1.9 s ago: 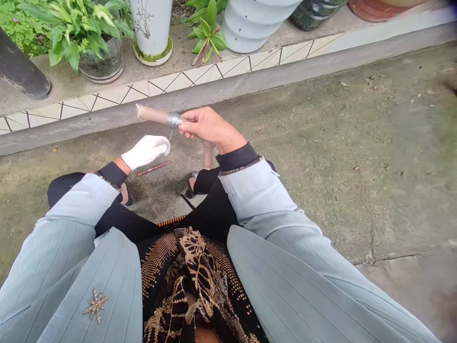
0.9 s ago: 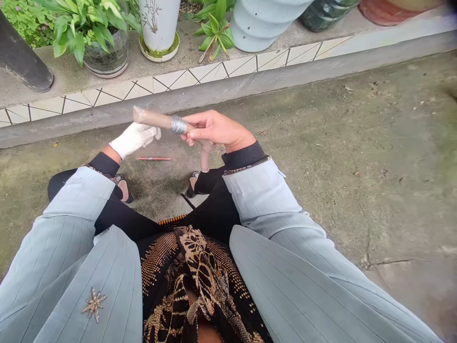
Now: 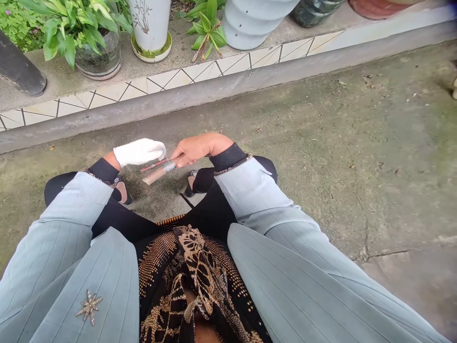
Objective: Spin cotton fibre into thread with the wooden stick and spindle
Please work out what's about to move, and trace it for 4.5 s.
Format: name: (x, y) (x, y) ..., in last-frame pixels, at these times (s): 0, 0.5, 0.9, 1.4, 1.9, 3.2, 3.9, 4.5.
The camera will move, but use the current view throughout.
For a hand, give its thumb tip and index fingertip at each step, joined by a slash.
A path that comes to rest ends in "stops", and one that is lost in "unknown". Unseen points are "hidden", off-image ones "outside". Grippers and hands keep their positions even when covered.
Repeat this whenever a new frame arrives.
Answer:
wooden stick wound with grey thread: (171, 165) (186, 106) (174, 120) (173, 163) (184, 105) (191, 100) (171, 146) (171, 123)
thin reddish spindle: (153, 166) (154, 168) (154, 170) (146, 165) (171, 158) (146, 166) (151, 168) hidden
right hand: (179, 166)/(177, 168) (182, 115)/(191, 121) (175, 129)/(179, 131) (179, 168)/(178, 166) (177, 112)/(188, 118) (183, 110)/(191, 119) (176, 150)/(179, 151) (167, 133)/(177, 137)

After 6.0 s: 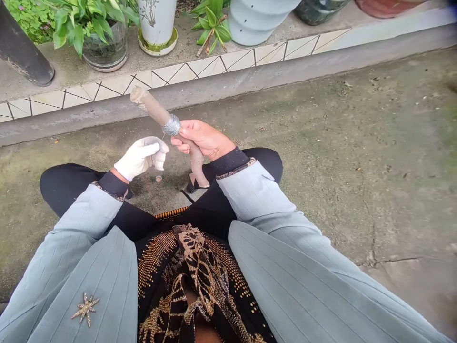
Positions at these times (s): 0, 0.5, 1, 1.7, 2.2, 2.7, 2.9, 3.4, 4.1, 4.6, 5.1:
wooden stick wound with grey thread: (173, 127) (169, 132) (170, 121) (169, 127) (168, 129) (173, 122) (169, 123) (176, 175) (177, 128) (174, 157) (180, 115)
thin reddish spindle: (159, 178) (150, 171) (153, 172) (153, 171) (153, 173) (146, 170) (146, 170) (151, 172) (153, 175) (157, 175) (160, 175)
left hand: (163, 144)/(165, 151) (167, 146)/(161, 148) (159, 139)/(157, 142) (162, 136)/(158, 143) (161, 138)/(157, 143) (158, 150)/(158, 152) (158, 149)/(159, 151) (159, 154)/(159, 157) (169, 164)/(164, 169) (161, 147)/(156, 155) (164, 156)/(160, 163)
right hand: (177, 130)/(174, 136) (171, 136)/(172, 142) (170, 122)/(174, 131) (170, 129)/(170, 136) (168, 132)/(170, 139) (165, 126)/(177, 131) (165, 129)/(172, 133) (181, 178)/(181, 176) (179, 133)/(182, 134) (173, 164)/(174, 162) (171, 120)/(184, 126)

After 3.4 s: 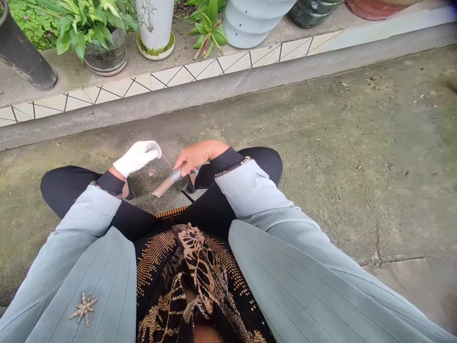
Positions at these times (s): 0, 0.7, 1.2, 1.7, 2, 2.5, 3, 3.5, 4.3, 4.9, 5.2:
wooden stick wound with grey thread: (176, 175) (177, 129) (173, 157) (179, 116) (177, 119) (174, 158) (186, 114) (174, 124) (175, 123) (176, 129) (171, 172)
thin reddish spindle: (151, 172) (154, 176) (157, 176) (160, 175) (168, 169) (152, 179) (156, 173) (155, 180) (158, 177) (154, 180) (150, 173)
left hand: (159, 155)/(159, 158) (169, 164)/(164, 170) (161, 148)/(156, 155) (164, 157)/(160, 163) (168, 162)/(165, 168) (159, 158)/(156, 163) (165, 151)/(162, 159) (166, 162)/(163, 167) (168, 154)/(163, 159) (168, 163)/(164, 170) (159, 156)/(156, 161)
right hand: (181, 178)/(181, 176) (178, 134)/(181, 135) (173, 163)/(174, 162) (170, 121)/(183, 127) (171, 124)/(182, 130) (178, 160)/(182, 162) (181, 120)/(188, 130) (169, 131)/(180, 135) (169, 128)/(182, 132) (179, 135)/(183, 133) (177, 171)/(181, 172)

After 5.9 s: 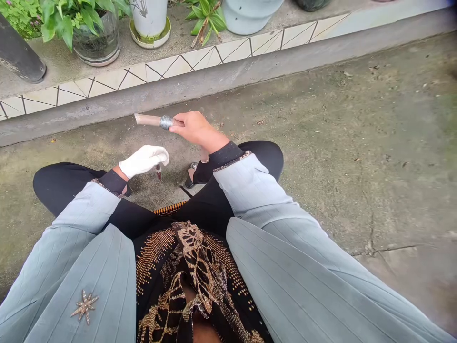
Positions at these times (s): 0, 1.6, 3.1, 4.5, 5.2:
wooden stick wound with grey thread: (168, 122) (169, 161) (175, 133) (175, 136) (173, 116)
thin reddish spindle: (159, 171) hidden hidden (148, 167) (148, 170)
right hand: (170, 129)/(174, 131) (175, 162)/(180, 163) (180, 139)/(179, 144) (176, 146)/(178, 147) (169, 124)/(178, 128)

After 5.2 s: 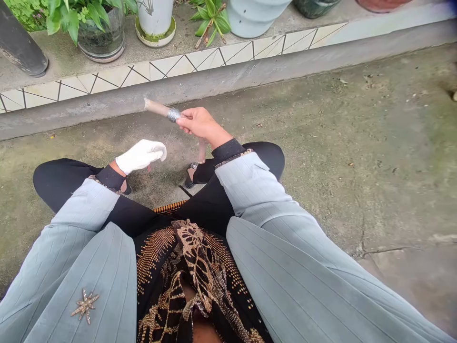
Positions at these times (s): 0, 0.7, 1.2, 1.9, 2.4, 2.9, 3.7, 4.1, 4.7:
wooden stick wound with grey thread: (175, 115) (177, 112) (170, 125) (176, 117) (169, 130) (176, 130) (170, 168) (173, 137) (174, 125)
left hand: (162, 156)/(161, 162) (157, 145)/(156, 150) (161, 157)/(160, 162) (161, 147)/(159, 154) (159, 150)/(158, 156) (163, 142)/(161, 148) (156, 151)/(156, 156) (164, 149)/(160, 155) (163, 154)/(162, 161)
right hand: (171, 123)/(179, 127) (175, 121)/(182, 127) (175, 134)/(176, 129) (170, 130)/(180, 130) (174, 136)/(176, 135) (175, 141)/(183, 139) (178, 169)/(180, 170) (170, 148)/(181, 145) (179, 132)/(180, 129)

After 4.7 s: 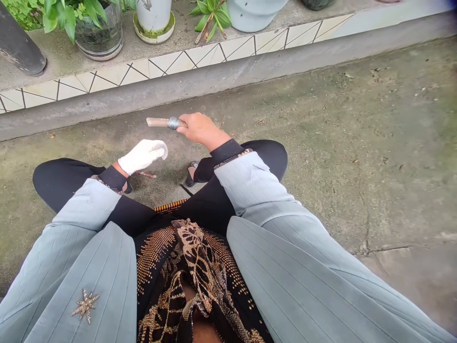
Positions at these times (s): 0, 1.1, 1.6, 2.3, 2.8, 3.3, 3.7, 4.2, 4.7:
wooden stick wound with grey thread: (174, 123) (181, 117) (169, 164) (181, 112) (164, 160) (174, 120) (171, 136) (170, 164) (187, 95)
thin reddish spindle: (145, 173) (151, 179) (141, 184) (150, 178) (147, 176) (147, 174) (158, 175) stops
left hand: (163, 153)/(162, 160) (169, 161)/(165, 167) (152, 141)/(151, 146) (166, 155)/(166, 161) (147, 138)/(148, 142) (162, 145)/(160, 152) (167, 155)/(166, 162) (157, 146)/(157, 152) (174, 160)/(169, 167)
right hand: (179, 130)/(180, 127) (184, 125)/(186, 124) (178, 166)/(178, 167) (183, 121)/(185, 122) (172, 163)/(173, 164) (171, 131)/(173, 132) (175, 141)/(178, 138) (175, 172)/(180, 169) (183, 106)/(189, 113)

